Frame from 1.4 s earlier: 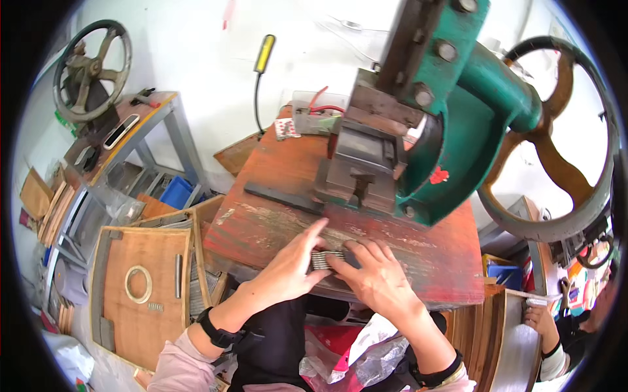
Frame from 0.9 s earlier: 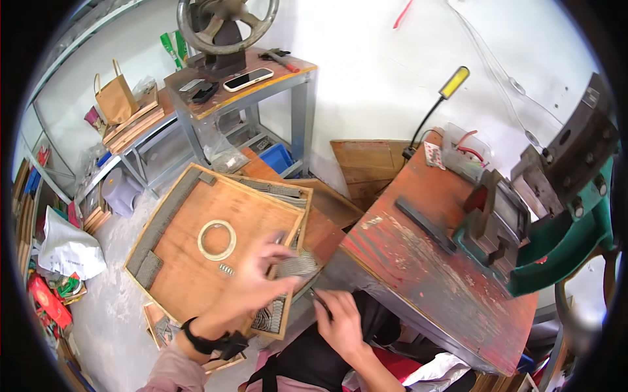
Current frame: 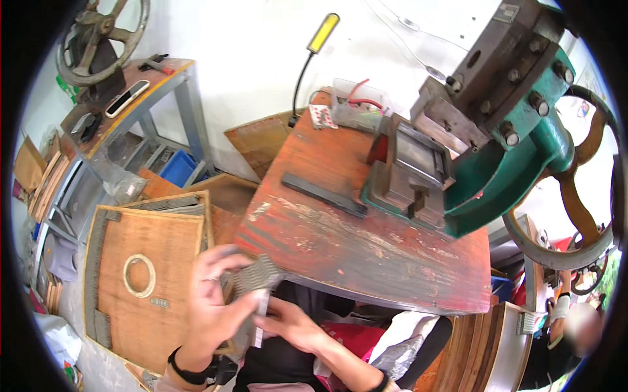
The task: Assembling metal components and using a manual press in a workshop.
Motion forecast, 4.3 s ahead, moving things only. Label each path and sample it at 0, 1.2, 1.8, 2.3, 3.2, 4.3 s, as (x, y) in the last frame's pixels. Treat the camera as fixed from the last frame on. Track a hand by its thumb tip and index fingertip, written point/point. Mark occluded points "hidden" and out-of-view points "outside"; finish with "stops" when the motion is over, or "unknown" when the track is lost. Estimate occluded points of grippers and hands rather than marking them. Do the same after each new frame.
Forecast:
stack of metal link strips: (255, 277) (356, 261) (356, 262) (357, 261) (361, 258) (361, 254)
round steel rod: (260, 318) (394, 251) (389, 252) (393, 246) (422, 254) (369, 286)
small dark metal block: hidden (342, 269) (343, 272) (342, 272) (338, 272) (329, 304)
left hand: (262, 296)/(228, 245) (348, 277)/(343, 246) (348, 279)/(343, 253) (349, 279)/(342, 257) (348, 278)/(338, 259) (354, 312)/(348, 266)
right hand: (254, 316)/(250, 304) (361, 259)/(376, 236) (362, 259)/(375, 239) (366, 254)/(380, 236) (396, 263)/(412, 243) (346, 303)/(354, 284)

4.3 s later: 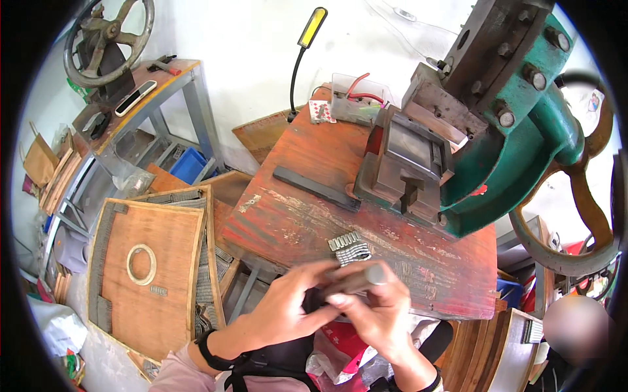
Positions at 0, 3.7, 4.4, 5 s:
stack of metal link strips: (349, 249) outside stops
small dark metal block: (313, 299) (352, 263) stops
left hand: (340, 310)/(335, 260) (362, 274)/(365, 250) (361, 277)/(366, 255) (357, 276)/(361, 254)
right hand: (329, 299)/(338, 280) outside stops

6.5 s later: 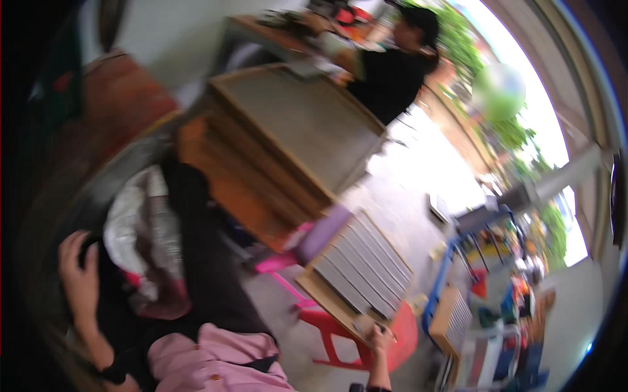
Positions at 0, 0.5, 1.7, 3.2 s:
stack of metal link strips: (364, 325) (180, 193) (45, 219) (40, 235)
small dark metal block: (86, 253) (75, 248) hidden (48, 218)
left hand: (81, 255)/(76, 242) (84, 243)/(70, 225) (54, 230)/(38, 196) (48, 253)/(27, 215)
right hand: (367, 321)/(369, 322) (177, 209)/(182, 190) (54, 155)/(42, 174) (53, 238)/(37, 211)

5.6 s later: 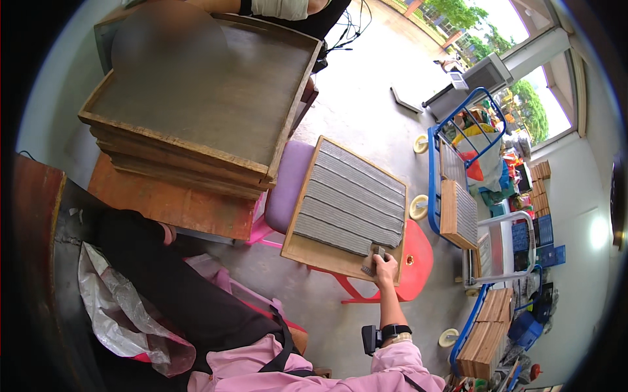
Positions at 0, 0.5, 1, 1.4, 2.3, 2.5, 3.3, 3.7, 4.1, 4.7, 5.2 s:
stack of metal link strips: hidden hidden hidden hidden outside outside hidden (66, 349) hidden hidden hidden
right hand: (375, 255)/(382, 253) (366, 254)/(380, 248) (356, 252)/(372, 242) (196, 243)/(191, 237) (111, 386)/outside (112, 381)/(111, 389) unknown

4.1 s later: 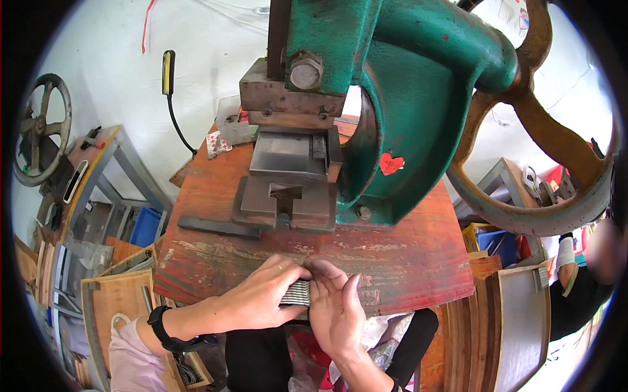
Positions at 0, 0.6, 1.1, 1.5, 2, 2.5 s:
stack of metal link strips: (296, 293) (289, 287) (294, 139) stops
long flat dark bar: (219, 227) (219, 227) (219, 227) (225, 231) (274, 155) (279, 153)
small dark metal block: (329, 285) (319, 288) (326, 142) (325, 145) (378, 262) (380, 268)
left hand: (301, 310)/(308, 277) (282, 300)/(281, 245) (285, 145)/(253, 86) (220, 239)/(220, 215) (265, 165)/(257, 146) (278, 155)/(265, 137)
right hand: (359, 276)/(318, 261) (306, 300)/(305, 258) (310, 152)/(343, 112) (309, 153)/(339, 120) (371, 255)/(381, 236) (371, 262)/(373, 255)

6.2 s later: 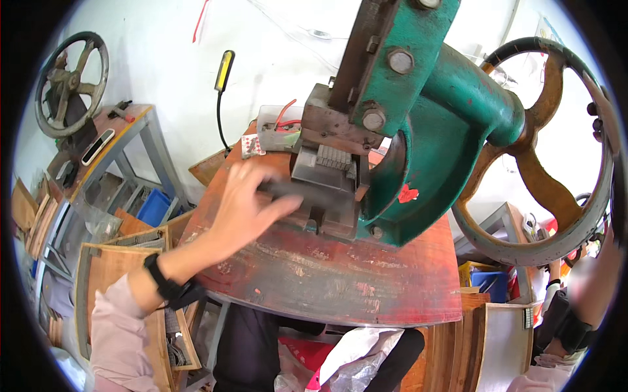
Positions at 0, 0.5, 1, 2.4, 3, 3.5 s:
stack of metal link strips: (334, 158) (329, 159) (320, 164) (313, 305) (312, 288) (313, 289)
long flat dark bar: (304, 193) (266, 244) stops
small dark metal block: hidden hidden hidden (333, 298) (348, 297) (358, 296)
left hand: (292, 205)/(276, 180) (316, 173)/(303, 142) (319, 179)/(302, 159) (313, 316)/(298, 288) (312, 304)/(310, 272) (314, 306)/(312, 276)

